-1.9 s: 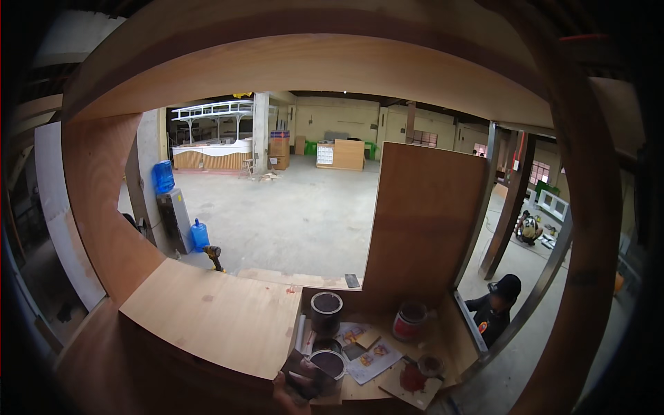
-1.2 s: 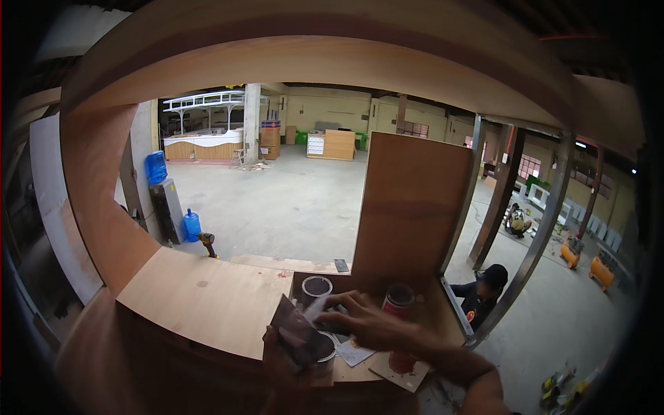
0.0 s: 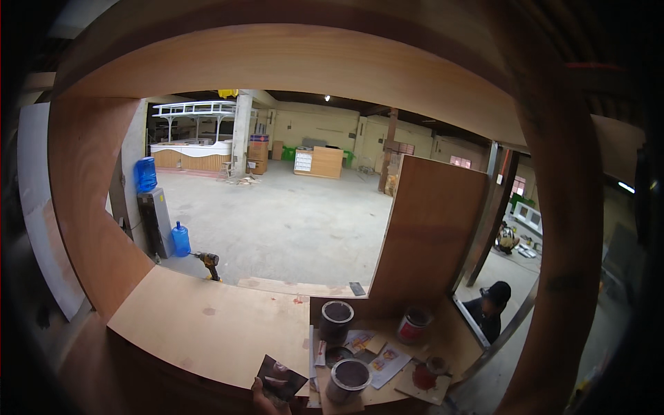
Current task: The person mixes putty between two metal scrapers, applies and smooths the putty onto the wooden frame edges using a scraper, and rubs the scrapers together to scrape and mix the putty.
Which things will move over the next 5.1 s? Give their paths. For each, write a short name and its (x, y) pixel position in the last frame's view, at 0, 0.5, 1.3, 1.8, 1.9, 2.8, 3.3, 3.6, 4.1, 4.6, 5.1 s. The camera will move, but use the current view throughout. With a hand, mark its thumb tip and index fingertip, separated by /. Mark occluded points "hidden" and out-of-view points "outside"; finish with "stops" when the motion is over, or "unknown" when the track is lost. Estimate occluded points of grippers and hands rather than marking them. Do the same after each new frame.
metal scraper with putty-crusted grip: (280, 379) (221, 365) (210, 376) (243, 361) (262, 375) (436, 389) (476, 377) (463, 387) (484, 391) (492, 397) (477, 390)
metal scraper with pale wooden grip: hidden hidden hidden (259, 392) (299, 398) (495, 380) (493, 381) (521, 366) (506, 405) (487, 378) (504, 400)
left hand: (256, 379)/(268, 368) (200, 361)/(212, 351) (191, 374)/(204, 366) (225, 361)/(245, 359) (245, 370)/(272, 372) (415, 388)/(425, 381) (466, 387)/(462, 379) (446, 380)/(457, 378) (473, 380)/(479, 380) (479, 385)/(482, 384) (463, 382)/(470, 381)
right hand: outside outside outside (256, 375)/(263, 378) (294, 385)/(292, 389) (494, 389)/(492, 381) (496, 376)/(491, 377) (518, 375)/(519, 366) (492, 401)/(506, 386) (493, 383)/(480, 388) (496, 398)/(489, 396)

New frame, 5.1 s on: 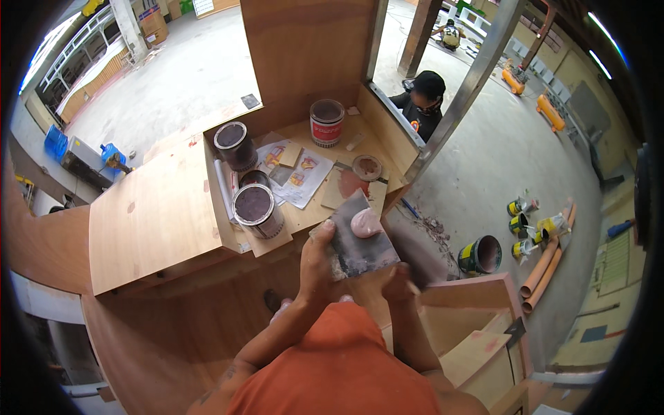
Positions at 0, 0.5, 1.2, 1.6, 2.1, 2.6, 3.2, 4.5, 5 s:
metal scraper with putty-crusted grip: (358, 238) (338, 213) (325, 254) (321, 267) (268, 284) (122, 336) (116, 388) (90, 327) (100, 326)
metal scraper with pale wooden grip: (413, 259) (390, 257) (450, 257) (371, 274) (296, 229) (132, 299) (101, 361) (101, 299) (92, 292)
left hand: (326, 224)/(347, 219) (304, 223)/(319, 211) (296, 249)/(314, 234) (291, 264)/(315, 250) (221, 278)/(240, 256) (118, 343)/(117, 325) (129, 393)/(114, 386) (91, 333)/(92, 331) (99, 332)/(103, 329)
right hand: (397, 255)/(390, 246) (391, 268)/(395, 259) (441, 265)/(421, 239) (358, 286)/(362, 265) (306, 242)/(297, 239) (134, 301)/(132, 294) (95, 357)/(99, 357) (99, 297)/(101, 301) (91, 290)/(92, 293)

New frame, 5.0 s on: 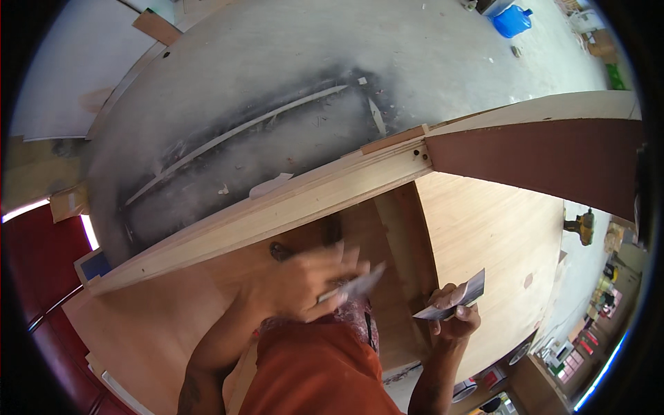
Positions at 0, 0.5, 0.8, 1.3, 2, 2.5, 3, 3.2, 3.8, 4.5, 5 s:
metal scraper with putty-crusted grip: (353, 286) (278, 288) (253, 306) (237, 320) (178, 303) (142, 291) (128, 330) (121, 317) (143, 238) (159, 230) (158, 227)
metal scraper with pale wooden grip: (454, 297) (446, 238) (357, 202) (336, 218) (240, 235) (219, 286) (204, 362) (177, 372) (352, 265) (387, 160) (290, 212)
left hand: (334, 292)/(341, 279) (264, 307)/(273, 287) (236, 326)/(253, 290) (212, 333)/(231, 304) (149, 301)/(167, 284) (118, 273)/(133, 272) (99, 308)/(122, 308) (89, 296)/(107, 283) (128, 233)/(148, 229) (137, 221)/(157, 218) (135, 215)/(156, 214)
right hand: (461, 309)/(451, 300) (441, 266)/(433, 234) (380, 226)/(362, 189) (343, 240)/(334, 207) (262, 265)/(248, 237) (232, 301)/(220, 281) (193, 353)/(190, 352) (186, 390)/(189, 373) (343, 287)/(354, 271) (383, 188)/(392, 180) (276, 234)/(292, 221)

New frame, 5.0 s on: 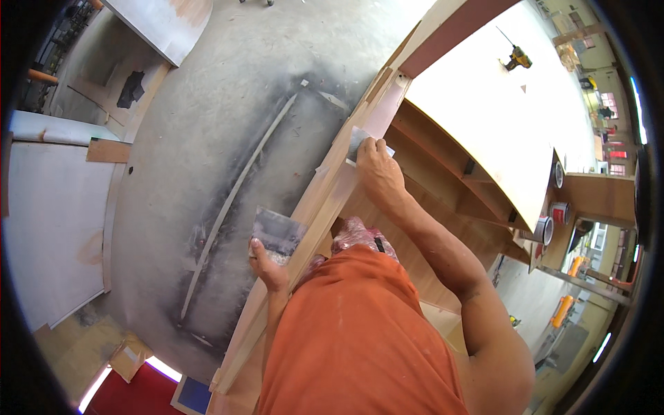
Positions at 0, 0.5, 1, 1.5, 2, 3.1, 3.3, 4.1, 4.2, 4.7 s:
metal scraper with putty-crusted grip: (277, 236) (267, 236) (335, 285) (341, 335) (383, 320) (432, 287) (432, 303) (518, 308) (525, 307) (537, 299)
metal scraper with pale wooden grip: (365, 146) (336, 201) (362, 314) (390, 283) hidden (443, 301) (440, 314) (507, 320) (520, 324) (543, 317)
left hand: (253, 240)/(267, 230) (244, 242)/(256, 229) (301, 269)/(329, 258) (312, 325)/(339, 305) (359, 311)/(379, 296) (411, 314)/(426, 268) (410, 330)/(427, 288) (515, 319)/(519, 296) (526, 312)/(526, 295) (541, 298)/(540, 289)
right hand: (366, 164)/(369, 151) (337, 217)/(341, 205) (358, 308)/(351, 318) (392, 296)/(393, 277) (405, 313)/(403, 303) (451, 307)/(443, 294) (447, 319)/(440, 308) (508, 324)/(507, 318) (520, 328)/(520, 322) (543, 321)/(543, 317)

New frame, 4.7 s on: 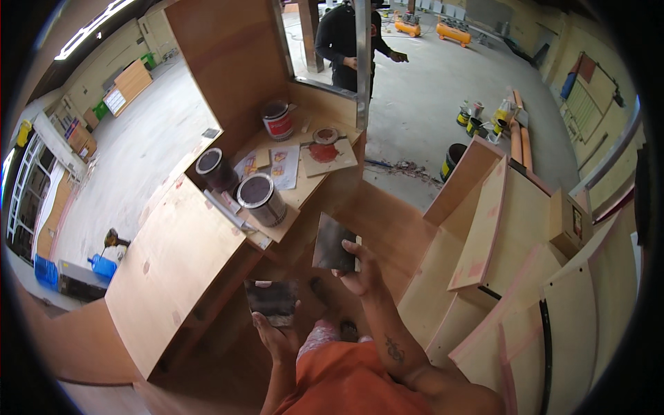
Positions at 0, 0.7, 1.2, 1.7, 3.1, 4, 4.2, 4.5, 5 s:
metal scraper with putty-crusted grip: (272, 301) (329, 163) (361, 162) (380, 150) (374, 153) (371, 148) (370, 147) (366, 147) (362, 149)
metal scraper with pale wooden grip: (336, 245) (381, 171) (400, 139) (399, 132) (387, 129) (388, 128) (387, 126) (383, 126) (379, 126)
left hand: (252, 314)/(259, 292) (309, 164)/(322, 157) (340, 160)/(351, 153) (363, 144)/(373, 138) (383, 153)/(386, 153) (386, 145)/(390, 145) (385, 144)/(389, 144) (381, 143)/(386, 143) (375, 145)/(381, 146)
right hand: (347, 242)/(341, 239) (390, 168)/(386, 168) (406, 137)/(402, 138) (405, 127)/(399, 128) (390, 124)/(382, 128) (394, 125)/(387, 132) (393, 123)/(386, 130) (389, 124)/(383, 130) (384, 123)/(376, 128)

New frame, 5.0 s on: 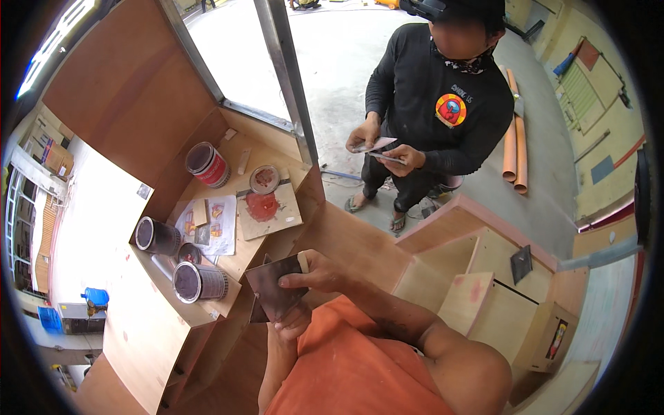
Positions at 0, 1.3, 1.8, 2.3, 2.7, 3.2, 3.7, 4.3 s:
metal scraper with putty-crusted grip: (258, 312) (256, 320) (254, 325) (256, 326) (259, 325) (253, 342) (197, 348) (186, 376)
metal scraper with pale wooden grip: (277, 283) (270, 292) (264, 298) (267, 297) (270, 296) (257, 313) (224, 335) (214, 386)
left hand: (282, 291)/(287, 301) (270, 301)/(277, 311) (264, 305)/(273, 315) (265, 307)/(273, 317) (266, 302)/(279, 309) (256, 318)/(269, 319) (179, 347)/(183, 337) (168, 381)/(174, 367)
right hand: (282, 283)/(276, 279) (274, 290)/(268, 288) (267, 295)/(262, 294) (271, 296)/(264, 293) (273, 295)/(267, 295) (259, 311)/(255, 308) (221, 334)/(216, 324) (213, 386)/(207, 375)

